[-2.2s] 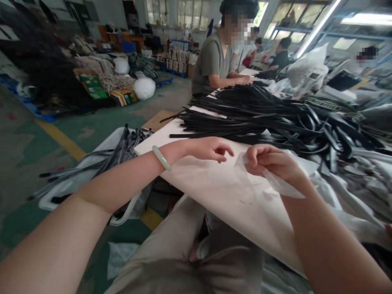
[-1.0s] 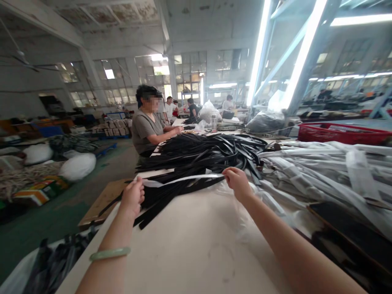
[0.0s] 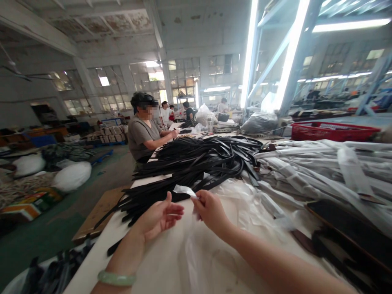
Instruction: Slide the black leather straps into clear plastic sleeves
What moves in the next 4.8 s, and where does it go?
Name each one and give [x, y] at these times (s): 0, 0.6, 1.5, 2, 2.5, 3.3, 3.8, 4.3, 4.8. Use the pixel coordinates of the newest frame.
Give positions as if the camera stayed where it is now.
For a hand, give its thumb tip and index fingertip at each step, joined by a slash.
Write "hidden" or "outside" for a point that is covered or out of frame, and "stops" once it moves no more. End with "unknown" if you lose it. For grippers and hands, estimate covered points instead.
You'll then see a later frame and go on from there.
clear plastic sleeve: [190, 241] [190, 243] [150, 260] [151, 264] [147, 275] [154, 264] [151, 269] [169, 263] [180, 258]
black leather strap: hidden hidden [190, 195] [214, 202] [204, 210] [232, 180] [241, 194] [226, 173] [216, 181]
left hand: [177, 194]/[182, 207] [178, 197]/[170, 195] [162, 196]/[156, 189] [163, 197]/[161, 192] [178, 211]/[175, 202] [176, 213]/[177, 202] [178, 214]/[184, 202] [201, 224]/[199, 209] [206, 222]/[202, 207]
right hand: [193, 199]/[196, 205] [182, 230]/[189, 232] [191, 199]/[189, 197] [227, 200]/[224, 204] [180, 248]/[179, 238] [216, 195]/[211, 198] [219, 201]/[214, 205] [220, 191]/[215, 196] [206, 207]/[210, 213]

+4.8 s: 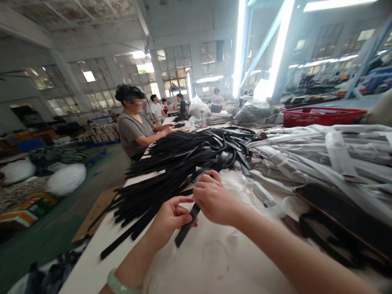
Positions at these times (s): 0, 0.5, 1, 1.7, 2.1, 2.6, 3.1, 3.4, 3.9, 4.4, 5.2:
black leather strap: [205, 176] [211, 177] [203, 197] [199, 207] [194, 215] [190, 218] [189, 223] [190, 224] [187, 228] [184, 231] [173, 239]
left hand: [196, 218]/[193, 202] [196, 221]/[192, 204] [196, 223]/[194, 207] [198, 219]/[195, 208] [194, 220]/[192, 210] [192, 222]/[189, 208] [189, 213]/[193, 210] [190, 212]/[201, 232] [190, 206]/[195, 229] [188, 203]/[193, 224] [183, 201]/[187, 220]
right hand: [196, 203]/[200, 209] [211, 162]/[208, 176] [193, 186]/[191, 198] [202, 174]/[202, 187] [202, 175]/[202, 188] [200, 179]/[200, 191] [194, 187]/[199, 193] [200, 176]/[202, 182] [196, 180]/[193, 190] [200, 178]/[195, 187] [185, 201]/[191, 212]

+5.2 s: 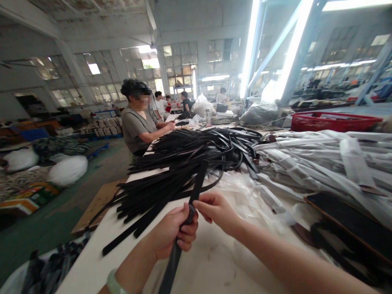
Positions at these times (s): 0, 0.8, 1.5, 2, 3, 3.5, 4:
clear plastic sleeve: [174, 260] [168, 267] hidden hidden hidden hidden hidden
black leather strap: [179, 241] [170, 263] hidden hidden hidden hidden hidden
clear plastic sleeve: hidden hidden hidden hidden [188, 208] [157, 220] [52, 293]
left hand: [190, 201]/[194, 221] [194, 210]/[197, 223] outside unknown
right hand: [192, 202]/[198, 213] [201, 191]/[205, 195] [179, 262]/[177, 253] [203, 211]/[201, 206] [220, 189]/[224, 191] [228, 168]/[227, 174] [244, 171]/[245, 164]

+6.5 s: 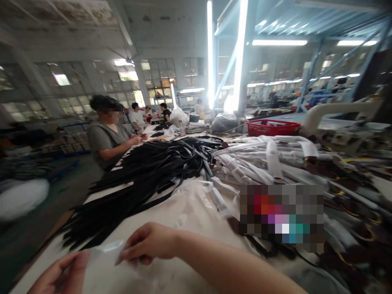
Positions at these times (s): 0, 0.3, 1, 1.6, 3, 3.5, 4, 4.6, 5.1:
clear plastic sleeve: [103, 257] [89, 277] [134, 265] [135, 234] [134, 253] [134, 264] [135, 270] outside outside
black leather strap: hidden hidden hidden hidden hidden hidden hidden [118, 226] [132, 212]
right hand: [115, 264]/[118, 261] [127, 257]/[132, 255] [136, 230]/[144, 225] [141, 215]/[146, 209] [137, 227]/[139, 209] [129, 237]/[136, 212] [132, 239]/[136, 220] [109, 241]/[100, 234] unknown

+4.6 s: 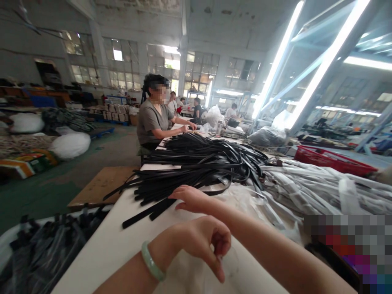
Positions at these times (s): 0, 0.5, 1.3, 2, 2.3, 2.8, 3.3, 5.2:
clear plastic sleeve: [220, 282] [211, 256] [205, 241] [204, 247] [204, 247] [210, 253] [222, 260] [221, 264]
black leather strap: [184, 198] [201, 192] [229, 182] [230, 182] [225, 183] [224, 190] [230, 194] [227, 215]
left hand: [232, 292]/[220, 253] [221, 241]/[212, 220] [211, 220]/[208, 207] [211, 218]/[208, 206] [216, 216]/[210, 203] [224, 225]/[217, 209] [233, 219]/[220, 200] [232, 225]/[218, 203]

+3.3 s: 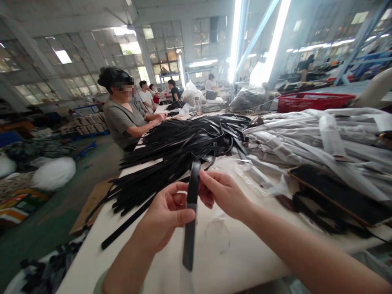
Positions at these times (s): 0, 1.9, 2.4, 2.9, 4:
clear plastic sleeve: [188, 265] [204, 256] [204, 261] [195, 265] [195, 270]
black leather strap: [194, 181] [205, 200] [211, 208] [198, 214] [200, 228]
left hand: [197, 212]/[190, 190] [209, 211]/[197, 189] [209, 224]/[202, 196] [203, 211]/[195, 189] [203, 219]/[199, 191]
right hand: [201, 173]/[201, 195] [200, 179]/[202, 187] [204, 168]/[205, 181] [198, 177]/[197, 188] [198, 181]/[196, 190]

